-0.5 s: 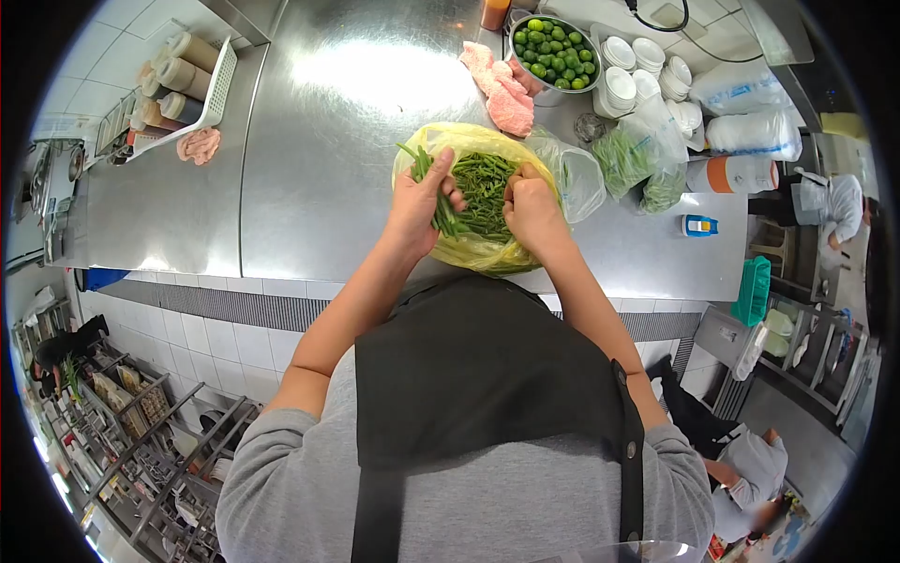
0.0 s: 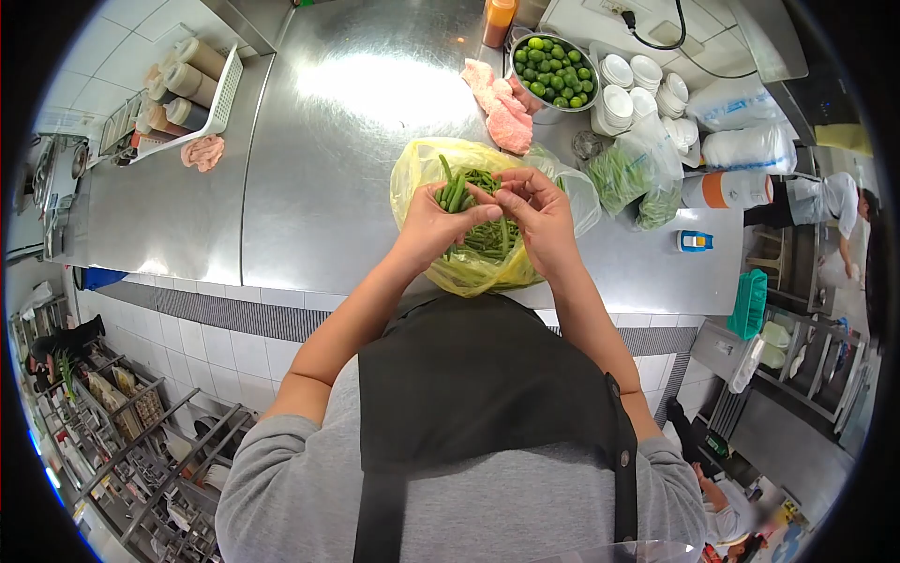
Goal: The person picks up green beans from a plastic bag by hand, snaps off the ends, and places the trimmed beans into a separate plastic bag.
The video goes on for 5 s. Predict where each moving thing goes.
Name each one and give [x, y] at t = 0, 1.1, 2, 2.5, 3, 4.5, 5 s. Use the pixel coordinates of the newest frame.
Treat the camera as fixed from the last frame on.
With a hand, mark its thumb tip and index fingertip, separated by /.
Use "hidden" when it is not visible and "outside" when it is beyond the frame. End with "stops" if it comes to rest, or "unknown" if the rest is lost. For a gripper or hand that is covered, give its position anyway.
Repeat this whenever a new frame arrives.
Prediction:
bunch of green beans: [451, 196] [436, 194] [416, 193] [430, 206] [431, 206] [456, 211] [434, 195]
single green bean: [485, 184] [474, 188] [452, 185] hidden hidden hidden hidden
left hand: [497, 211]/[487, 208] [472, 193]/[466, 199] [438, 164]/[444, 169] [458, 185]/[447, 190] [458, 186]/[456, 188] [491, 225]/[488, 221] [473, 195]/[479, 193]
right hand: [501, 193]/[500, 185] [498, 196]/[506, 196] [513, 179]/[511, 183] [487, 185]/[491, 169] [488, 210]/[488, 197] [504, 197]/[504, 202] [488, 213]/[478, 192]

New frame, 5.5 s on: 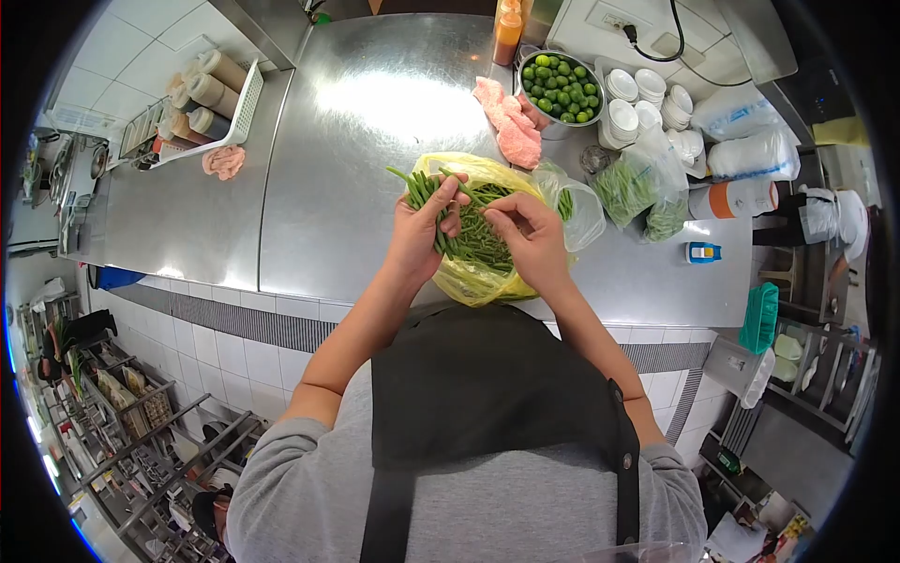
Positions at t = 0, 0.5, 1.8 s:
bunch of green beans: [429, 203] [427, 214] [424, 185]
left hand: [450, 181]/[461, 178] [439, 178]/[435, 202] [458, 177]/[458, 171]
right hand: [492, 220]/[490, 212] [479, 250]/[485, 245] [501, 214]/[499, 201]

